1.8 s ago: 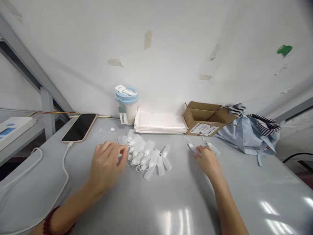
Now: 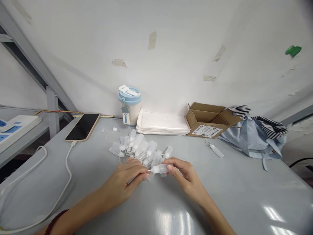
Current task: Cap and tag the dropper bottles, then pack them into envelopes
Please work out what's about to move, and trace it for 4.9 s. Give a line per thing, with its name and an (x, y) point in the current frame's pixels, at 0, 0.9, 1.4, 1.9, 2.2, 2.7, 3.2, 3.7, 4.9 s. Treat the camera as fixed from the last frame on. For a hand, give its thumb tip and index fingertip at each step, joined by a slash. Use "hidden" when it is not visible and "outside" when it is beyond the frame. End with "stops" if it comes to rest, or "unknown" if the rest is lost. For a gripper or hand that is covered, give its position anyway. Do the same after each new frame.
small translucent dropper bottle: (217, 151) (217, 151) (217, 151) (217, 151) (217, 151) (217, 151) (217, 151) (216, 149) (164, 164)
left hand: (147, 173)/(149, 178) (146, 174)/(148, 182) (148, 176)/(147, 187) (146, 173)/(151, 178) (147, 176)/(151, 182) (147, 173)/(152, 173) (136, 158)/(140, 159) (134, 155)/(138, 157) (146, 167)/(142, 177)
right hand: (167, 165)/(160, 168) (167, 167)/(161, 172) (164, 170)/(161, 175) (168, 165)/(164, 172) (166, 166)/(163, 175) (168, 163)/(164, 173) (170, 156)/(165, 159) (210, 151)/(211, 146) (171, 158)/(164, 164)

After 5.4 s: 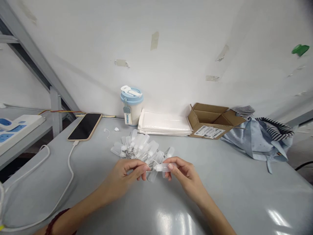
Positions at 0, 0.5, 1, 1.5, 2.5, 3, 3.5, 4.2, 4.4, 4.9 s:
small translucent dropper bottle: (163, 168) (162, 168) (162, 170) (161, 171) (161, 173) (161, 172) (159, 176) (155, 161) stops
left hand: (147, 164)/(144, 181) (148, 166)/(145, 182) (147, 168)/(144, 183) (147, 169)/(143, 184) (146, 173)/(146, 182) (148, 176)/(148, 179) (148, 176)/(149, 185) (137, 155)/(133, 164) (132, 152)/(128, 165) (132, 151)/(126, 166)
right hand: (168, 163)/(163, 166) (169, 164)/(163, 167) (168, 164)/(163, 169) (165, 166)/(160, 170) (165, 168)/(157, 171) (166, 169)/(159, 171) (163, 173)/(156, 176) (176, 150)/(172, 150) (171, 136)/(167, 135) (166, 130)/(166, 125)

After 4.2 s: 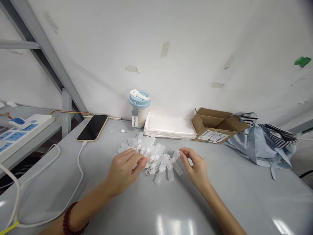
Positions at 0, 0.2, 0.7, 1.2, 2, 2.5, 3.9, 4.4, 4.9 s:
white padded envelope: (169, 125) (169, 125) (167, 125) (167, 131) (166, 145) (176, 169) (193, 167) stops
left hand: (146, 157)/(142, 166) (142, 154)/(138, 167) (141, 154)/(135, 168) (141, 153)/(134, 167) (134, 139)/(141, 148) (152, 166)/(152, 173) (151, 165)/(149, 171) (150, 161)/(147, 164) (145, 156)/(144, 161)
right hand: (182, 154)/(178, 154) (177, 139)/(173, 139) (171, 133)/(171, 129) unknown

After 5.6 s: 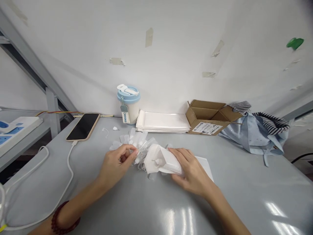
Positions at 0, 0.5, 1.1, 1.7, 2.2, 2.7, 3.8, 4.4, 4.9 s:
white padded envelope: (178, 165) (179, 163) (176, 170) (181, 164) (181, 164) (180, 178) (171, 172) (196, 164) (205, 147)
small translucent dropper bottle: hidden (140, 141) (155, 168) hidden hidden hidden hidden hidden hidden
small translucent dropper bottle: hidden hidden hidden (141, 149) (146, 152) hidden hidden hidden hidden
left hand: (138, 152)/(137, 154) (130, 148)/(129, 151) (145, 167)/(147, 174) (133, 151)/(131, 153) (134, 153)/(132, 162) (150, 177)/(150, 186) (142, 157)/(140, 170) (164, 162)/(173, 162) (191, 143)/(189, 139)
right hand: (176, 172)/(167, 151) (177, 169)/(169, 149) (172, 177)/(161, 157) (176, 167)/(169, 150) (175, 169)/(167, 151) (165, 186)/(155, 168) (168, 175)/(154, 164) (190, 158)/(181, 159) (195, 147)/(196, 142)

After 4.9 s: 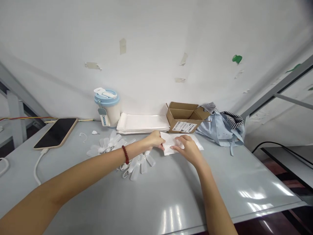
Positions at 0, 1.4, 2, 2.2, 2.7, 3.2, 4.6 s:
white padded envelope: (143, 122) (145, 123) (143, 137) (140, 143) (146, 164) (153, 158) (156, 157)
left hand: (170, 141)/(168, 138) (149, 130)/(149, 125) (146, 145)/(145, 149) (118, 131)/(116, 128) (123, 166)/(130, 165) (111, 141)/(110, 142) (120, 155)/(123, 149)
right hand: (173, 144)/(175, 140) (173, 146)/(173, 143) (169, 145)/(160, 139) (171, 147)/(160, 139) (152, 175)/(137, 153) (159, 161)/(147, 149) (157, 161)/(150, 149)

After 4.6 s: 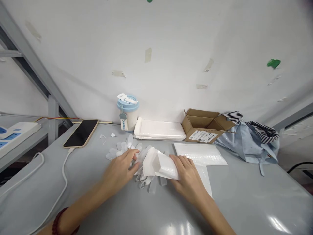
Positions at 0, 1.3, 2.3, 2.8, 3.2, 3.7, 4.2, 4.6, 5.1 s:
white padded envelope: (176, 169) (174, 175) (172, 181) (177, 176) (178, 176) (174, 177) (179, 177) (181, 174) (203, 152)
left hand: (138, 162)/(140, 155) (138, 153)/(137, 155) (149, 172)/(144, 179) (144, 167)/(144, 170) (142, 167)/(148, 167) (147, 166)/(145, 163) (149, 187)/(158, 170) (150, 170)/(155, 174) (187, 147)/(185, 147)
right hand: (176, 173)/(168, 159) (175, 176)/(163, 160) (168, 183)/(158, 163) (172, 176)/(163, 161) (171, 175)/(164, 162) (169, 179)/(160, 162) (174, 177)/(159, 166) (176, 175)/(170, 170) (193, 151)/(195, 145)

